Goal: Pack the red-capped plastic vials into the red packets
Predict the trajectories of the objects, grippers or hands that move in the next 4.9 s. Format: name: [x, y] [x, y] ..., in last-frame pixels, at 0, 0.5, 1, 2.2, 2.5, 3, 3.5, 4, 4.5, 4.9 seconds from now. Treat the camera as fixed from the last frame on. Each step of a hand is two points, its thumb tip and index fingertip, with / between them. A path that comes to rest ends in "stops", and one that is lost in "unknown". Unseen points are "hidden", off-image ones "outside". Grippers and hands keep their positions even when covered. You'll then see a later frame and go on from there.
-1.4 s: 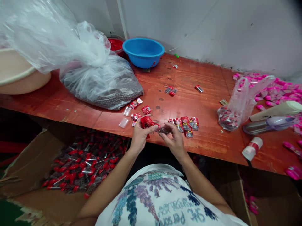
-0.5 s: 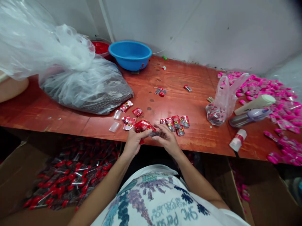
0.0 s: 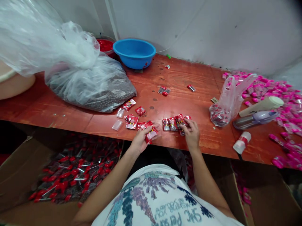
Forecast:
bunch of empty red packets: [149, 131] [143, 123] [140, 125] [143, 128] [142, 126] [142, 122] [144, 122] [146, 123] [149, 123] [149, 124]
red-capped plastic vial: [166, 92] [166, 92] [165, 95] [156, 127] [155, 127] [158, 128] [158, 130] [161, 130] stops
left hand: [154, 127]/[154, 122] [151, 121]/[148, 119] [140, 116]/[139, 116] [145, 120]/[144, 121] [147, 120]/[143, 120] [152, 125]/[147, 122] [152, 125]/[149, 122] [155, 127]/[148, 122] [158, 131]/[152, 122] [158, 129]/[154, 125]
right hand: [181, 125]/[183, 119] [154, 121]/[149, 117] [167, 96]/[165, 96] [156, 131]/[155, 122] [154, 133]/[156, 125] [156, 133]/[156, 126] [157, 134]/[155, 125] [158, 134]/[158, 127] [160, 133]/[162, 130] [159, 134]/[160, 130]

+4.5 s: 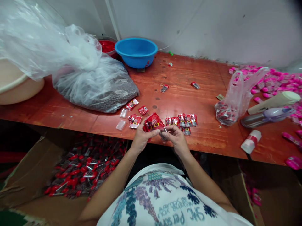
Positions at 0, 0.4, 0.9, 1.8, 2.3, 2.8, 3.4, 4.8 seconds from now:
bunch of empty red packets: [151, 123] [151, 123] [153, 125] [157, 130] [149, 126] [139, 125] [136, 126] [144, 130]
red-capped plastic vial: [164, 132] [166, 130] [167, 131] [170, 124] [183, 119] hidden hidden hidden
red-capped plastic vial: [164, 89] [164, 89] [164, 89] [164, 89] [164, 89] [159, 99] [153, 113] [159, 128]
left hand: [160, 131]/[155, 121] [161, 129]/[156, 125] [162, 131]/[157, 125] [164, 128]/[162, 126] [155, 122]/[153, 120] [138, 118]/[136, 117] [135, 121]/[133, 121] [145, 121]/[142, 122]
right hand: [163, 133]/[164, 130] [162, 134]/[163, 129] [162, 135]/[164, 130] [172, 130]/[173, 123] [157, 125]/[154, 117] unknown

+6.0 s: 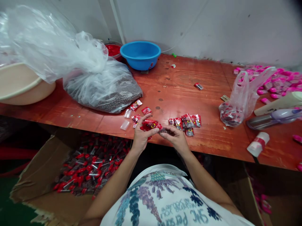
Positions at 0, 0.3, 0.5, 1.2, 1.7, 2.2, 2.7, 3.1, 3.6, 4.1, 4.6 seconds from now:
bunch of empty red packets: [149, 126] [149, 125] [150, 124] [149, 127] [152, 124] [152, 124] [152, 126] [153, 122] [155, 123] [157, 130] [161, 132]
red-capped plastic vial: [165, 130] [165, 130] [165, 129] [164, 130] [170, 128] [170, 130] [169, 131] [168, 132] [170, 129] [166, 126] [174, 124]
left hand: [159, 130]/[150, 115] [159, 128]/[150, 115] [159, 130]/[152, 116] [154, 124]/[153, 123] [162, 132]/[156, 121] [163, 131]/[156, 116] [164, 132]/[155, 115] [164, 129]/[158, 118] [164, 129]/[160, 123] [168, 132]/[166, 125] [159, 122]/[162, 117]
right hand: [162, 134]/[160, 127] [162, 134]/[160, 126] [163, 134]/[161, 127] [165, 134]/[162, 126] [166, 132]/[167, 127] [165, 134]/[166, 129] [165, 134]/[166, 130] [165, 134]/[166, 129] [164, 134]/[166, 125] [164, 136]/[164, 125] [172, 130]/[172, 123]

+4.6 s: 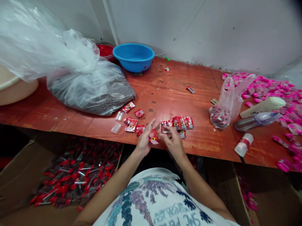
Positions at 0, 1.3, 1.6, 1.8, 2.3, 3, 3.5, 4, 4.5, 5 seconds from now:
bunch of empty red packets: [153, 136] [148, 131] [144, 129] [140, 127] [136, 128] [140, 129] [143, 129] [148, 130] [154, 133] [160, 136]
red-capped plastic vial: [190, 90] [181, 97] [178, 96] [163, 114] [148, 135] [151, 140] [156, 139] [161, 138] [164, 139] [173, 139]
left hand: [152, 125]/[155, 120] [150, 131]/[148, 130] [146, 130]/[144, 129] [142, 127]/[141, 126] [142, 130]/[140, 126] [149, 136]/[145, 131] [153, 137]/[147, 127] [157, 138]/[152, 130] [160, 138]/[156, 132] [165, 139]/[162, 132]
right hand: [164, 134]/[165, 126] [181, 97]/[183, 95] [175, 99]/[176, 97] [164, 117]/[162, 110] [151, 137]/[150, 128] [150, 142]/[152, 136] [153, 142]/[156, 132] [157, 141]/[162, 131] [160, 145]/[161, 133] [165, 145]/[167, 134]

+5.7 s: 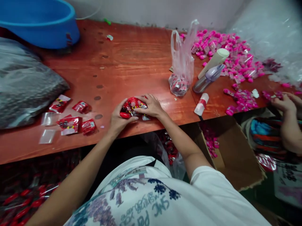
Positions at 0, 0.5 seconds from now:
bunch of filled red packets: [135, 106] [186, 136]
left hand: [138, 119]/[127, 100] [180, 142]/[192, 135]
right hand: [136, 111]/[135, 98] [186, 137]/[191, 129]

